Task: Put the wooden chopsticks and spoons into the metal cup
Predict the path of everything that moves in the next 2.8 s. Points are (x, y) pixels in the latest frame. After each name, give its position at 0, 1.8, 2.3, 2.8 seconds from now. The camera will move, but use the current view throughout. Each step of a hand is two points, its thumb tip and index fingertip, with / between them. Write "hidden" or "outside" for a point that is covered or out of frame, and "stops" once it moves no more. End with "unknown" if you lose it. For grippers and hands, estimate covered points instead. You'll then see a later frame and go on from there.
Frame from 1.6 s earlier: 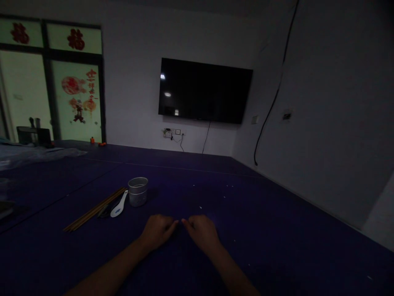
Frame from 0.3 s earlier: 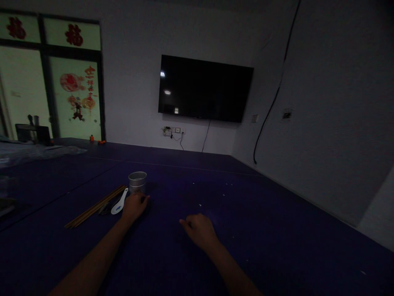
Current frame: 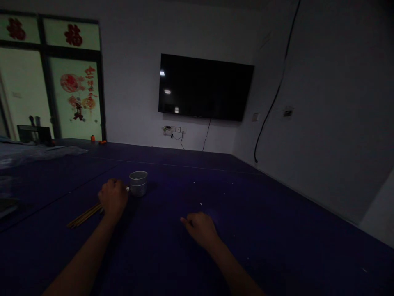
bundle of wooden chopsticks: (94, 210) (101, 204) (101, 204) hidden
left hand: (124, 188)/(122, 187) (116, 194)/(103, 204) (116, 196)/(107, 203) unknown

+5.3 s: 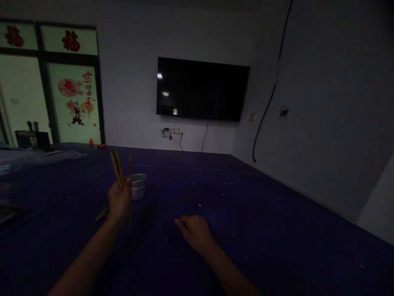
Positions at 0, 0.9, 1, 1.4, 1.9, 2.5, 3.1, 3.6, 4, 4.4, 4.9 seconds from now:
bundle of wooden chopsticks: hidden (177, 202) (175, 203) (170, 208) (170, 218) (171, 220) (170, 220) (170, 223) stops
right hand: (176, 221)/(179, 229) (178, 223)/(174, 221) (178, 223)/(174, 221) (174, 226)/(173, 233) (182, 226)/(174, 212) (177, 235)/(165, 222) (174, 236)/(162, 221) (173, 242)/(160, 225) (176, 242)/(160, 229) (176, 240)/(159, 233) (175, 239)/(160, 228)

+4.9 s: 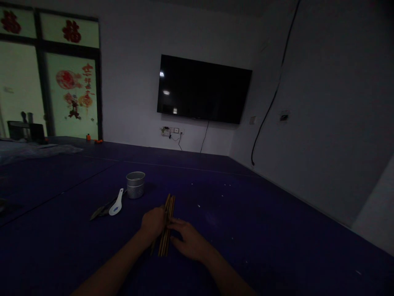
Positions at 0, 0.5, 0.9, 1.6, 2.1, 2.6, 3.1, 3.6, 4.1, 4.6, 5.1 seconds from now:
right hand: (172, 240)/(157, 229) (172, 236)/(161, 224) (173, 234)/(164, 220) (171, 232)/(165, 218) (171, 231)/(166, 218) (171, 232)/(164, 219) (170, 234)/(163, 220) stops

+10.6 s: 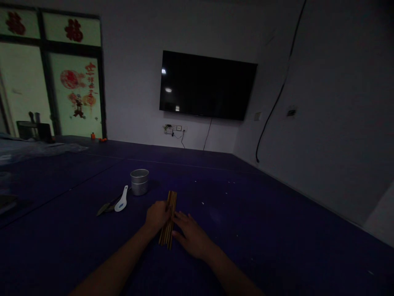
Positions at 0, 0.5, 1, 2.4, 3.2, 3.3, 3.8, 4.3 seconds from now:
right hand: (172, 235)/(169, 218) (172, 235)/(169, 220) (173, 235)/(168, 221) (172, 234)/(167, 223) (173, 234)/(168, 228) stops

